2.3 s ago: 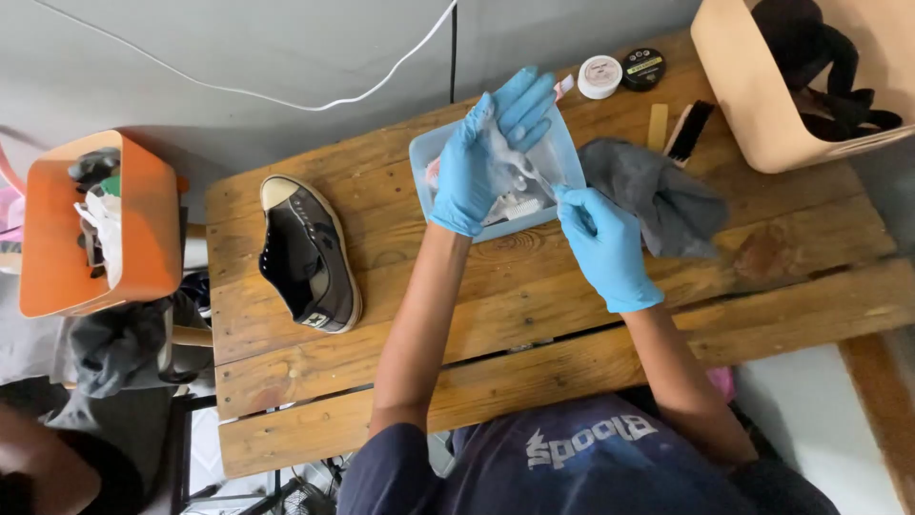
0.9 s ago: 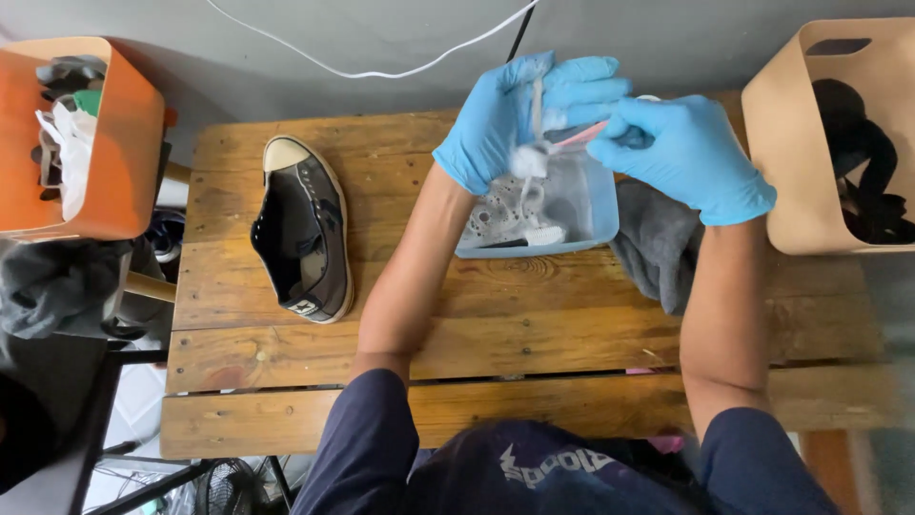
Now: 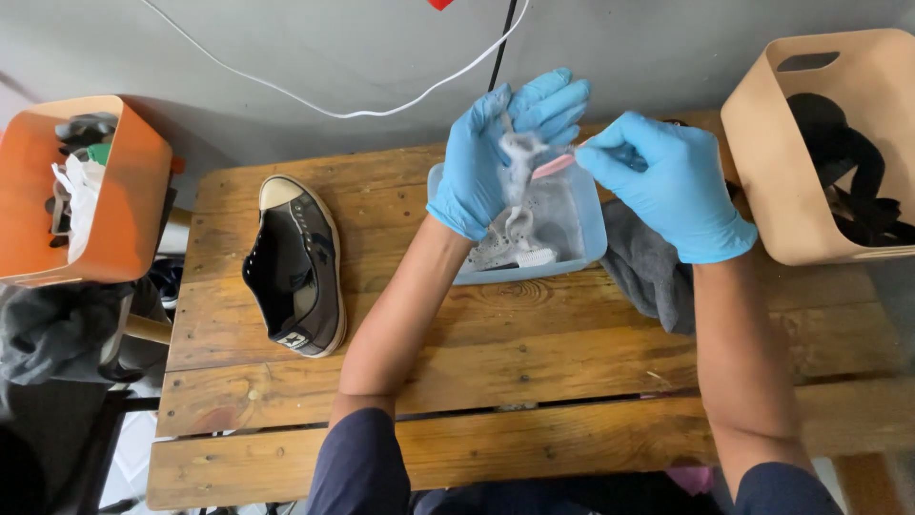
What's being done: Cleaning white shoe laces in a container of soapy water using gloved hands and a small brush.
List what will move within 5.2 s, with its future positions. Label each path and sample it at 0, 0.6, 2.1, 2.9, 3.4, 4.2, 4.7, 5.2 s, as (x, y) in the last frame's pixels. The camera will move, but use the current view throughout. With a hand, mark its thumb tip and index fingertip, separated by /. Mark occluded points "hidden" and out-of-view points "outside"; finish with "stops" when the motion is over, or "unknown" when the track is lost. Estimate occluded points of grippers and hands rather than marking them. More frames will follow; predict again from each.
white shoelace: (516, 186) (528, 200) (544, 192) (539, 199) (525, 180) (521, 182) (527, 183) (528, 184)
small clear-handled brush: (559, 147) (573, 150) (552, 134) (543, 142) (585, 138) (567, 152) (575, 147) (578, 150)
left hand: (508, 93)/(563, 77) (545, 111)/(607, 115) (547, 101)/(612, 92) (578, 96)/(653, 81) (527, 105)/(587, 90) (522, 101)/(581, 93) (539, 105)/(603, 120) (536, 97)/(596, 114)
right hand: (583, 150)/(601, 156) (613, 146)/(630, 163) (554, 156)/(581, 171) (559, 166)/(558, 166) (618, 142)/(611, 142) (603, 157)/(612, 155) (623, 142)/(630, 157) (622, 151)/(635, 178)

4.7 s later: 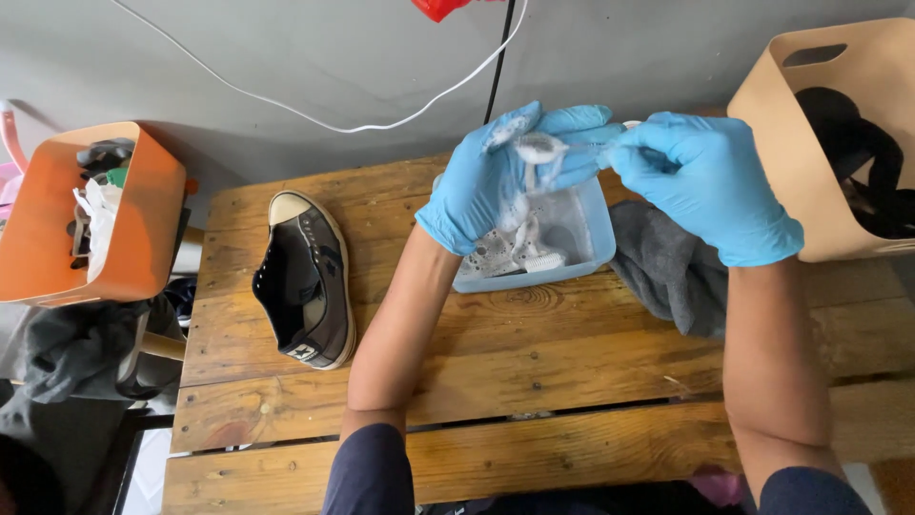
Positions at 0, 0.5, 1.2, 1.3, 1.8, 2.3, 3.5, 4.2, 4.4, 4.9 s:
white shoelace: (529, 186) (530, 187) (522, 187) (516, 169) (510, 173) (515, 173) (545, 181) (534, 181) (529, 183) (530, 170)
small clear-handled brush: (578, 147) (580, 151) (569, 154) (554, 186) (551, 171) (568, 153) (588, 124) (574, 178) (576, 172) (582, 180)
left hand: (537, 107)/(603, 118) (534, 99)/(596, 113) (516, 96)/(583, 88) (499, 81)/(566, 66) (474, 76)/(537, 45) (488, 78)/(553, 54) (554, 109)/(601, 110) (529, 102)/(598, 101) (536, 113)/(600, 107) (533, 112)/(598, 105)
right hand: (626, 140)/(634, 155) (625, 150)/(641, 176) (616, 150)/(648, 174) (595, 171)/(630, 204) (595, 163)/(595, 181) (601, 158)/(595, 163) (624, 137)/(625, 143) (610, 162)/(618, 162) (616, 161)/(632, 167) (618, 175)/(634, 162)

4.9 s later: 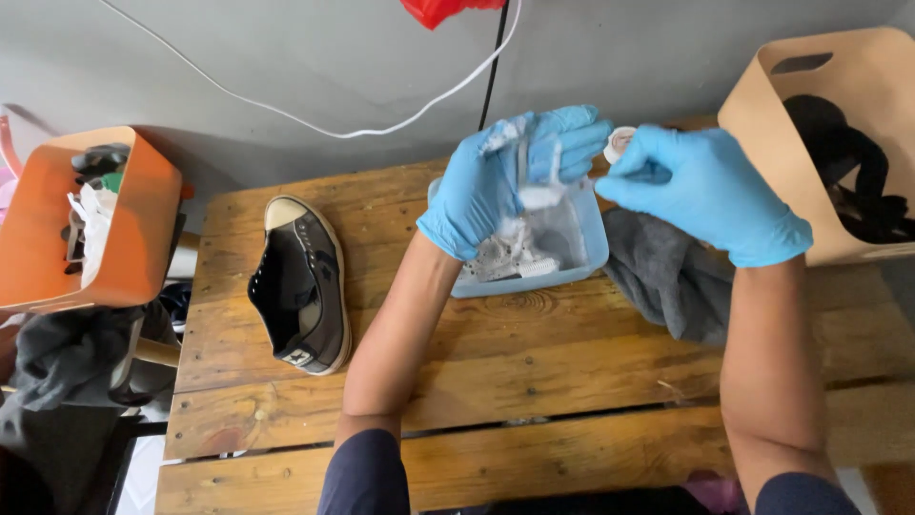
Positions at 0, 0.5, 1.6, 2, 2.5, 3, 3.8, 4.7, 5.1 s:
white shoelace: (522, 179) (523, 183) (523, 186) (523, 186) (518, 186) (522, 182) (513, 186) (496, 179) (501, 187)
small clear-handled brush: (573, 189) (564, 198) (572, 173) (579, 158) (570, 174) (572, 194) (524, 214) (577, 199) (616, 136)
left hand: (525, 123)/(588, 116) (536, 125)/(598, 118) (526, 125)/(589, 119) (522, 115)/(590, 107) (522, 114)/(585, 102) (526, 115)/(587, 105) (505, 103)/(573, 96) (490, 84)/(554, 80) (488, 105)/(548, 77)
right hand: (608, 184)/(623, 172) (600, 191)/(610, 190) (606, 167)/(624, 173) (617, 143)/(657, 166) (606, 165)/(620, 168) (607, 180)/(613, 185) (542, 231)/(526, 216) (582, 199)/(595, 194) (665, 141)/(673, 141)

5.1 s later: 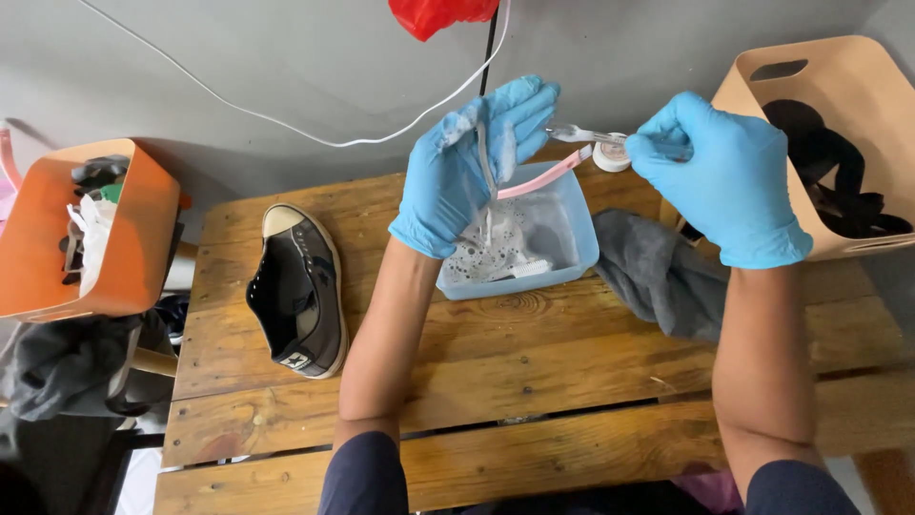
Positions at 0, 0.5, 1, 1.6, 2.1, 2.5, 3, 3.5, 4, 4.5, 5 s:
white shoelace: (490, 186) (512, 181) (509, 187) (511, 186) (518, 191) (520, 192) (525, 194) (540, 193) (527, 203) (518, 188) (524, 195)
small clear-handled brush: (600, 137) (554, 188) (550, 196) (556, 158) (564, 139) (551, 169) (557, 154) (547, 134) (528, 165) (541, 167) (554, 157)
left hand: (477, 107)/(533, 81) (513, 119)/(578, 116) (501, 112)/(563, 102) (496, 102)/(556, 89) (511, 105)/(581, 111) (510, 105)/(583, 115) (511, 106)/(584, 113) (523, 121)/(586, 112) (505, 108)/(561, 97) (503, 112)/(566, 108) (507, 110)/(569, 115)
right hand: (646, 141)/(654, 141) (593, 170)/(609, 183) (593, 175)/(607, 190) (592, 152)/(606, 159) (604, 130)/(619, 149) (597, 152)/(610, 173) (595, 146)/(608, 156) (550, 153)/(564, 165) (536, 190)/(561, 202) (569, 165)/(574, 163) (582, 158)/(585, 162)

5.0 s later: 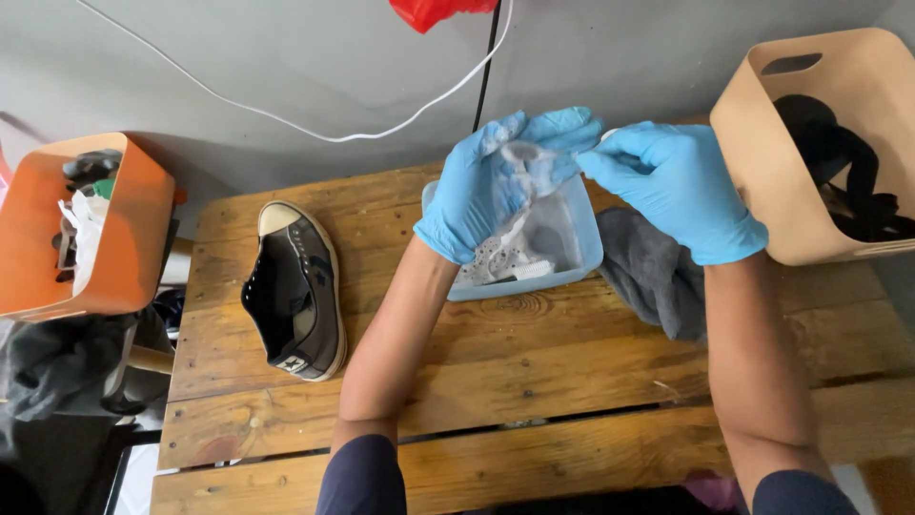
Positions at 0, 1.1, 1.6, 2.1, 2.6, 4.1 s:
white shoelace: (526, 193) (522, 177) (521, 177) (520, 179) (524, 181) (539, 178)
small clear-handled brush: (558, 153) (551, 185) (549, 182) (546, 168) (562, 144) (545, 137)
left hand: (508, 103)/(574, 109) (520, 110)/(583, 108) (512, 112)/(580, 104) (516, 109)/(581, 110) (522, 109)/(588, 113) (525, 103)/(599, 104)
right hand: (587, 154)/(591, 158) (584, 173)/(607, 192) (583, 173)/(588, 186) (582, 157)/(615, 184) (594, 144)/(603, 149) (546, 164)/(586, 182)

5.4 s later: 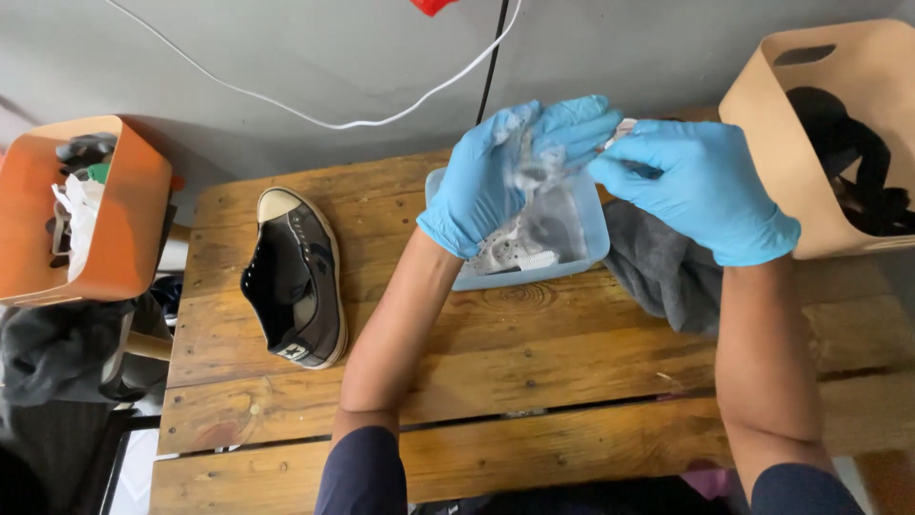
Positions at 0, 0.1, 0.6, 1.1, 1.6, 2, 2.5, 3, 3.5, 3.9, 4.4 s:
small clear-handled brush: (566, 166) (570, 154) (575, 149) (575, 148) (568, 149) (579, 139) (577, 147) (566, 162) (569, 185) (579, 148) (578, 150)
left hand: (527, 107)/(597, 105) (534, 110)/(604, 109) (538, 116)/(599, 119) (541, 112)/(607, 114) (519, 95)/(564, 99) (529, 98)/(572, 102) (530, 101)/(567, 94) (527, 108)/(596, 109) (533, 105)/(599, 110) stops
right hand: (610, 150)/(616, 168) (608, 138)/(636, 166) (609, 144)/(627, 158) (615, 138)/(644, 165) (603, 151)/(606, 158) (610, 137)/(616, 150) (611, 140)/(617, 148) (610, 147)/(625, 169) (609, 169)/(637, 184) (624, 134)/(642, 161) (616, 143)/(628, 147)

